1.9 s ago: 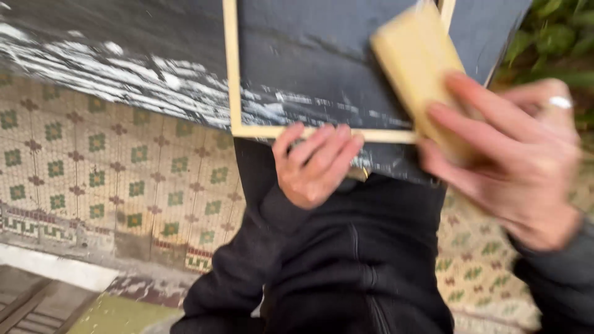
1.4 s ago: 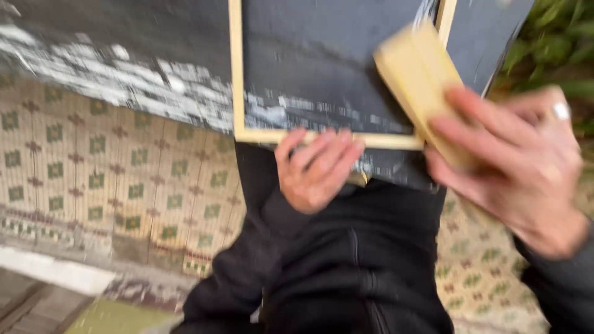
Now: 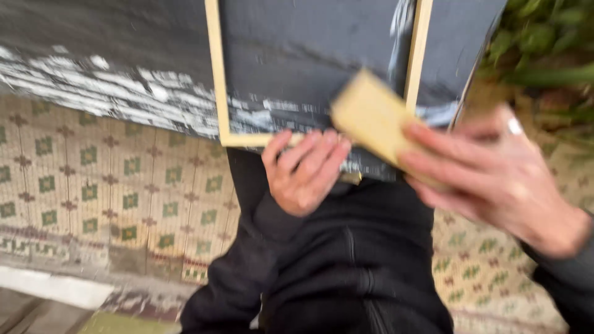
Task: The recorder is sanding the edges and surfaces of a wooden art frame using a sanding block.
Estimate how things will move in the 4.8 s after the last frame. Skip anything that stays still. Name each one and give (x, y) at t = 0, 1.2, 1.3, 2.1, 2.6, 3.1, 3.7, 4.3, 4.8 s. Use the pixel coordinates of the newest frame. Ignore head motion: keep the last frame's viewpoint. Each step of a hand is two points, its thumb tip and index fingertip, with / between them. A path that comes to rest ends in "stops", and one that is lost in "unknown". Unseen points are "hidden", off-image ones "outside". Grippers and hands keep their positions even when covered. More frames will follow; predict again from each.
yellow sanding block: (385, 125) (407, 100) (391, 114) (401, 119) (396, 121) (400, 117) (409, 108) (405, 106) (403, 109)
light wooden art frame: (317, 72) (331, 83) (326, 74) (321, 67) (322, 72) (324, 71) (327, 78) stops
right hand: (426, 171)/(420, 147) (417, 164)/(421, 137) (408, 163)/(414, 136) (405, 161)/(408, 135) (404, 169)/(407, 136) (407, 167)/(415, 136) (421, 168)/(423, 138) stops

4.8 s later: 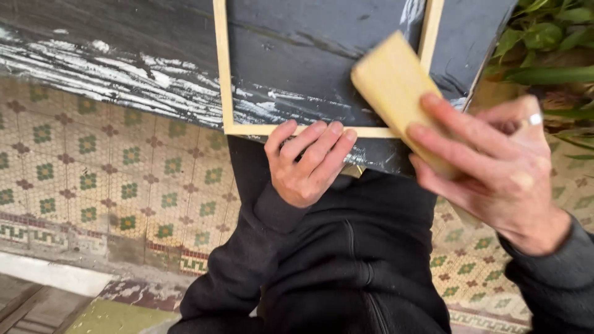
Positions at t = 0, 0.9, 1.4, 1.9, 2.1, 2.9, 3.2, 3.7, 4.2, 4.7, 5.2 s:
yellow sanding block: (406, 100) (405, 100) (415, 120) (394, 113) (407, 82) (385, 84) (381, 92) (417, 83) (428, 97) (417, 110) (395, 132)
right hand: (420, 160)/(423, 127) (419, 162)/(419, 129) (439, 168)/(428, 137) (430, 166)/(428, 133) (448, 143)/(448, 111) (435, 155)/(432, 122) (421, 156)/(422, 121) (440, 149)/(443, 117) (405, 170)/(404, 131) (437, 181)/(434, 147) (418, 172)/(412, 143)

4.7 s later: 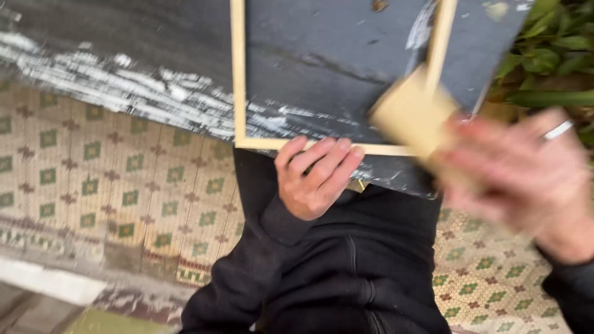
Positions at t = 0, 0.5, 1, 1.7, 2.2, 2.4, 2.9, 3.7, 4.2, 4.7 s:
yellow sanding block: (423, 122) (402, 143) (398, 100) (426, 108) (420, 132) (387, 144) (384, 131) (376, 121) (381, 103) (412, 94)
light wooden art frame: (339, 76) (333, 74) (331, 75) (336, 80) (331, 75) (320, 78) (324, 74) (323, 67) (324, 70) (330, 75)
right hand: (442, 192)/(440, 159) (424, 182)/(419, 154) (420, 156)/(434, 125) (423, 185)/(426, 155) (436, 196)/(429, 159) (427, 184)/(421, 156) (441, 178)/(435, 147) (425, 172)/(426, 141) (428, 164)/(427, 127) (412, 187)/(408, 163)

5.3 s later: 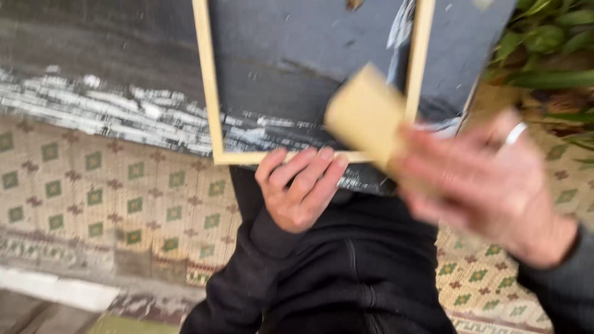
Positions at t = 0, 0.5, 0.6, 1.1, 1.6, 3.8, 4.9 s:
yellow sanding block: (375, 124) (394, 105) (390, 153) (378, 140) (368, 116) (545, 185) (395, 112)
light wooden art frame: (312, 80) (317, 80) (311, 75) (306, 75) (303, 82) (328, 50) (265, 85)
left hand: (337, 172)/(346, 166) (334, 172)/(345, 161) (335, 167)/(344, 159) (335, 170)/(344, 163) (329, 172)/(338, 163) (415, 158)/(387, 100) (339, 162)/(350, 146)
right hand: (422, 180)/(424, 144) (433, 176)/(433, 142) (422, 199)/(412, 169) (423, 194)/(419, 162) (423, 174)/(418, 141) outside/(573, 149) (410, 185)/(409, 150)

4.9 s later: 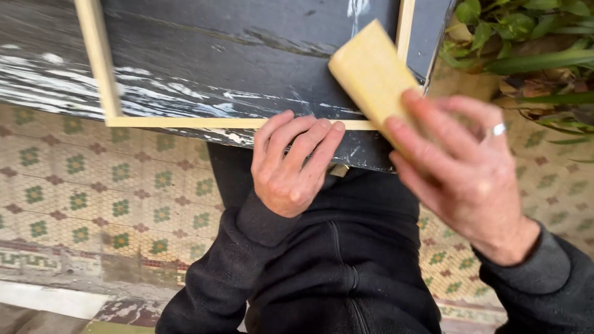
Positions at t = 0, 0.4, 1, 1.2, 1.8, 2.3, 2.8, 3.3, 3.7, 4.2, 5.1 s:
yellow sanding block: (382, 88) (406, 100) (401, 78) (413, 93) (381, 71) (393, 72) (410, 77) (411, 86) (363, 108) (374, 74) (392, 129)
light wooden art frame: (251, 63) (249, 68) (257, 74) (257, 72) (252, 66) (259, 70) (266, 65) (262, 63) (247, 50) (251, 57) (255, 49)
left hand: (329, 141)/(339, 123) (325, 147)/(335, 125) (328, 150)/(340, 132) (327, 149)/(338, 129) (327, 148)/(338, 128) (329, 148)/(333, 142) (332, 147)/(336, 141) (332, 148)/(334, 143) (330, 145)/(334, 139) (329, 148)/(332, 141) (331, 150)/(335, 146)
right hand: (401, 163)/(398, 125) (423, 162)/(420, 141) (410, 157)/(403, 125) (425, 160)/(417, 126) (405, 157)/(401, 126) (415, 157)/(408, 124) (413, 152)/(412, 118) (426, 154)/(421, 119) (410, 168)/(401, 136) (407, 160)/(400, 128) (434, 170)/(424, 144)

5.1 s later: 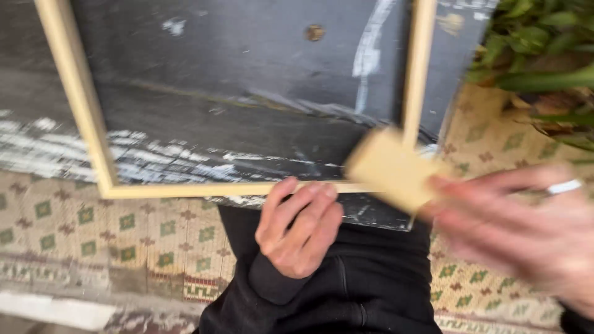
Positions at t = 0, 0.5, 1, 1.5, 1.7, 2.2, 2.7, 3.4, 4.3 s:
yellow sanding block: (399, 174) (383, 173) (373, 171) (361, 158) (397, 122) (418, 132) (411, 139) (374, 178) (427, 138)
light wooden art frame: (246, 95) (241, 89) (238, 94) (241, 98) (253, 102) (260, 99) (254, 97) (235, 89) (266, 101)
right hand: (447, 220)/(435, 197) (437, 211)/(425, 192) (425, 225)/(413, 196) (425, 188)/(417, 158) (414, 212)/(409, 178) (436, 208)/(427, 177) (441, 205)/(431, 176) (428, 224)/(417, 195) (454, 213)/(441, 183)

